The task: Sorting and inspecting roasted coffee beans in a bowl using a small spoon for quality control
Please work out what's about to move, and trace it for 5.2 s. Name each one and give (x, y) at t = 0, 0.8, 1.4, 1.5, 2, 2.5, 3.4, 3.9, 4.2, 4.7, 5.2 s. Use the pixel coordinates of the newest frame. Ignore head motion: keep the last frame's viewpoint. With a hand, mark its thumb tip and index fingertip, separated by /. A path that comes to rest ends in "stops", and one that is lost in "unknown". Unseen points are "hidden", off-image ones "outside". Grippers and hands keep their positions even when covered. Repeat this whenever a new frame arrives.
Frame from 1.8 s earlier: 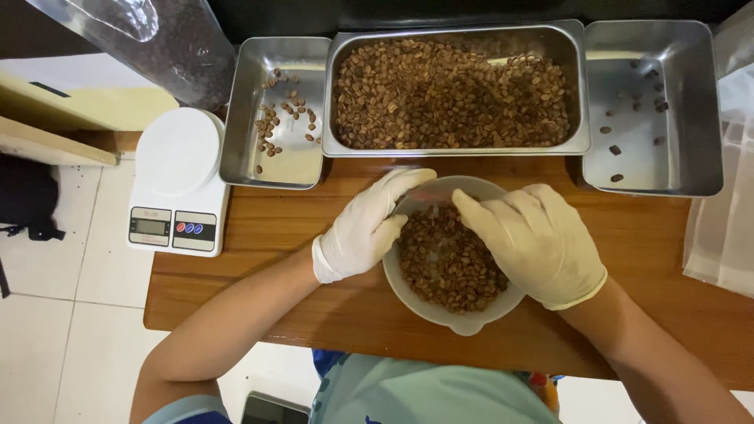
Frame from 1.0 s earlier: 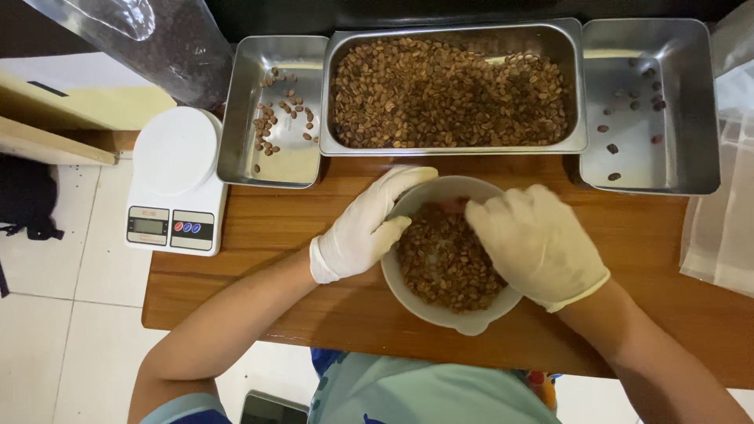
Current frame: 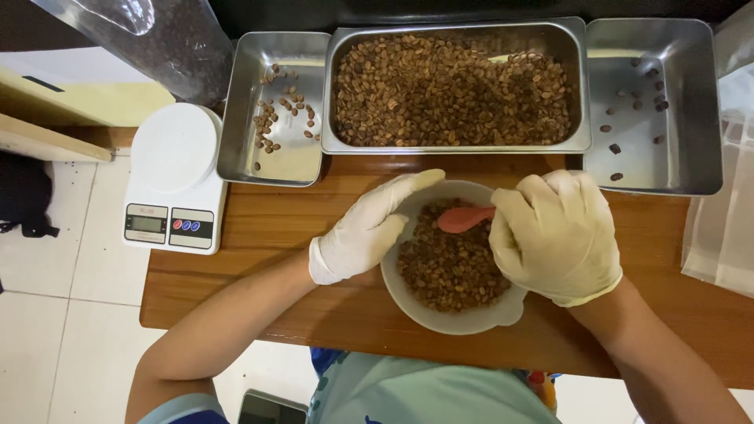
white plastic bowl of coffee beans: (455, 257) (455, 246) (448, 251) (453, 256) (455, 260) (458, 266) (460, 270) (460, 271) (462, 275) (462, 279) (450, 263)
small red spoon: (463, 219) (463, 209) (444, 230) (447, 237) (444, 229) (432, 232) (431, 241) (434, 236) (431, 245) (423, 254) (439, 248)
left hand: (395, 221)/(434, 174) (405, 208)/(427, 170) (398, 220)/(430, 171) (400, 223)/(429, 173) (406, 219)/(437, 174) (399, 230)/(439, 181) (403, 224)/(443, 187) (402, 224)/(444, 188) (407, 224)/(447, 190) (406, 224)/(447, 192) (399, 210)/(437, 177)
right hand: (520, 205)/(512, 212) (500, 208)/(513, 224) (482, 218)/(482, 216) (488, 219)/(489, 228) (485, 218)/(492, 238) (461, 220)/(474, 241) (460, 229)/(471, 238) (470, 233)/(479, 244) (461, 241)/(472, 249) (451, 238)/(453, 243) (465, 232)/(464, 239)

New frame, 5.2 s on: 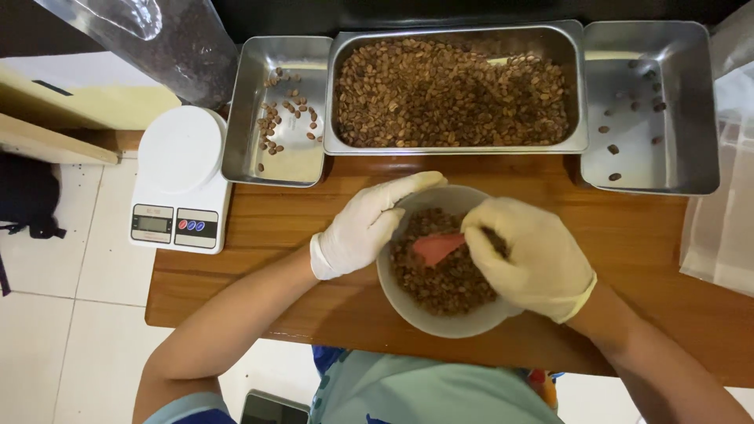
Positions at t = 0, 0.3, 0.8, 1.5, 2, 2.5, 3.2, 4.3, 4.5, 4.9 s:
white plastic bowl of coffee beans: (449, 261) (450, 254) (447, 250) (459, 227) (456, 244) stops
small red spoon: (438, 247) (496, 174) (685, 65) (501, 192) (487, 211) (473, 209) (454, 208) (450, 219) (450, 206) (450, 217)
left hand: (399, 209)/(436, 177) (397, 206)/(432, 172) (390, 209)/(424, 166) (387, 216)/(411, 158) (405, 198)/(427, 168) stops
right hand: (464, 231)/(463, 238) (540, 164)/(529, 165) (724, 82)/(723, 83) (564, 219)/(563, 214) (515, 187)/(537, 221) (459, 221)/(478, 222) (500, 193)/(506, 212) (508, 215)/(500, 218) (506, 203)/(500, 211) (508, 219)/(501, 227)

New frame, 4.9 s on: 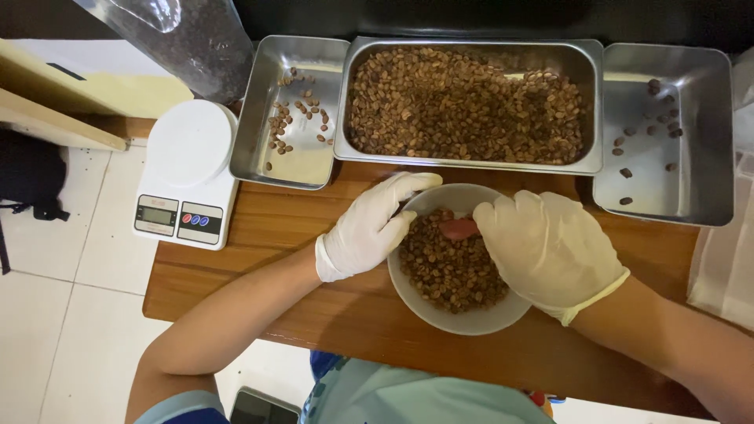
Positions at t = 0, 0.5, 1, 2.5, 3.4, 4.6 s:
small red spoon: (458, 228) (453, 234) (466, 231) (455, 231) (439, 246) (324, 143)
left hand: (404, 216)/(436, 181) (409, 208)/(437, 182) (409, 207)/(437, 182) (412, 207)/(437, 181) (412, 207)/(437, 182) (404, 210)/(428, 196)
right hand: (517, 234)/(510, 242) (483, 233)/(482, 238) (505, 222)/(505, 228) (502, 225)/(493, 217) (479, 229)/(471, 234) (376, 139)/(376, 139)

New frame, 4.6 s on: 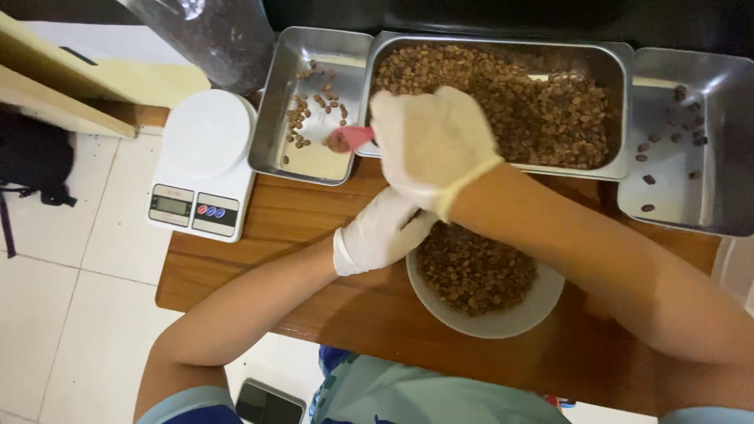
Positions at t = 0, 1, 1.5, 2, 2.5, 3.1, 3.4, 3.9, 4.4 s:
small red spoon: (350, 139) (487, 229) (479, 226) (477, 236) (475, 236) (471, 235) (473, 235) (465, 243) (458, 245)
left hand: (428, 210)/(452, 197) (440, 210)/(465, 194) (442, 206)/(463, 194) (443, 207)/(463, 193) (442, 208)/(469, 188) stops
right hand: (403, 137)/(403, 137) (541, 210)/(531, 223) (533, 199)/(525, 225) (530, 213)/(515, 228) (514, 231)/(512, 223) (493, 231)/(504, 210) (502, 231)/(508, 213) (500, 237)/(495, 220) (489, 235)/(495, 226)

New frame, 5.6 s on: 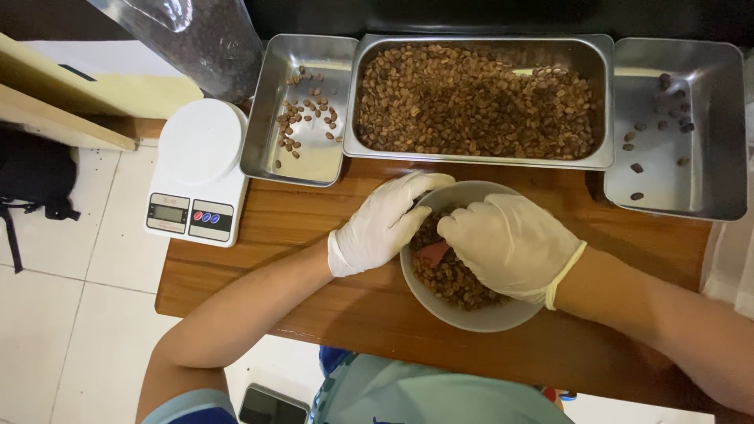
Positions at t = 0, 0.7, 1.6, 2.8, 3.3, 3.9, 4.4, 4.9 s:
small red spoon: (432, 253) (438, 280) (334, 135) (458, 214) (452, 213) (458, 215) (455, 212) (452, 216)
right hand: (454, 234)/(456, 232) (452, 257)/(459, 257) (382, 113)/(395, 136) (496, 206)/(491, 206) (491, 207)/(491, 217) (493, 208)/(491, 207) (494, 200)/(489, 200) (491, 202)/(479, 198)

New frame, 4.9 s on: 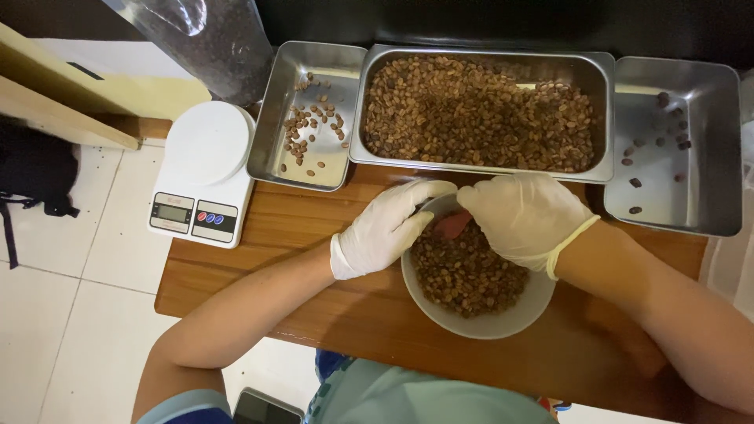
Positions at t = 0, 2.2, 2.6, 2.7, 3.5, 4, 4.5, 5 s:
small red spoon: (454, 224) (700, 117) (689, 122) (616, 153) (512, 215) (488, 214) (465, 215) (467, 210)
right hand: (492, 212)/(480, 208) (746, 139)/outside (725, 144)/(704, 124) (682, 165)/(655, 135) (548, 220)/(552, 219) (538, 223)/(532, 216) (500, 203)/(498, 206) (512, 191)/(508, 204)

